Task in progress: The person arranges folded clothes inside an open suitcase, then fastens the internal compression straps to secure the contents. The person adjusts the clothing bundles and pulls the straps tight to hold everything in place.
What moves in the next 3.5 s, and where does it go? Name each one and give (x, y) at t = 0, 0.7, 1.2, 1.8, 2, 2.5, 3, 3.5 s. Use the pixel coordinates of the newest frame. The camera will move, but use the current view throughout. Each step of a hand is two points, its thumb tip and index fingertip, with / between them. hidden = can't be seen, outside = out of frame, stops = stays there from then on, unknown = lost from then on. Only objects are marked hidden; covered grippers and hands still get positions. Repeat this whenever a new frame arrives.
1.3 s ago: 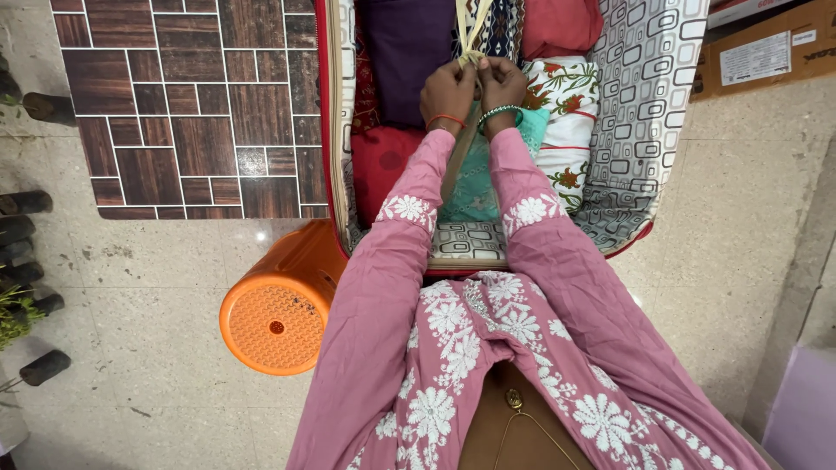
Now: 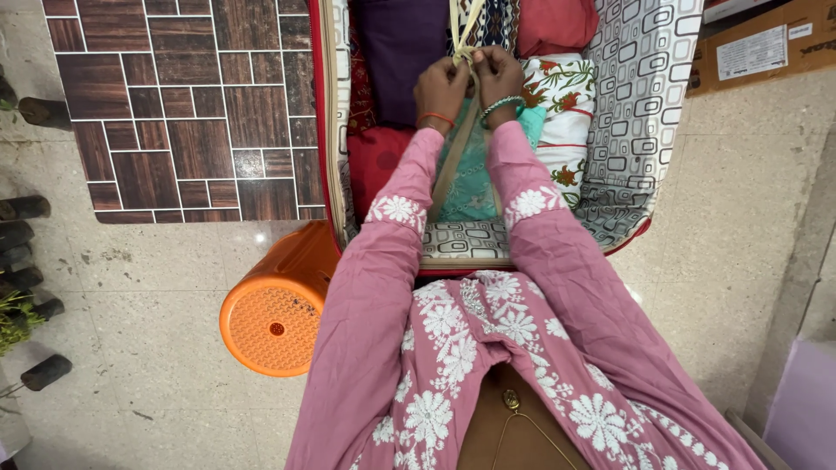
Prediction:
beige compression strap half: (455, 150) (486, 228) stops
beige compression strap half: (462, 29) hidden hidden outside stops
left hand: (465, 60)/(460, 70) (438, 31)/(459, 74) (451, 39)/(470, 91) (451, 26)/(471, 87) stops
right hand: (476, 55)/(476, 56) (540, 29)/(505, 73) (527, 33)/(499, 85) (522, 20)/(494, 79) (520, 19)/(492, 77) (512, 18)/(489, 78) stops

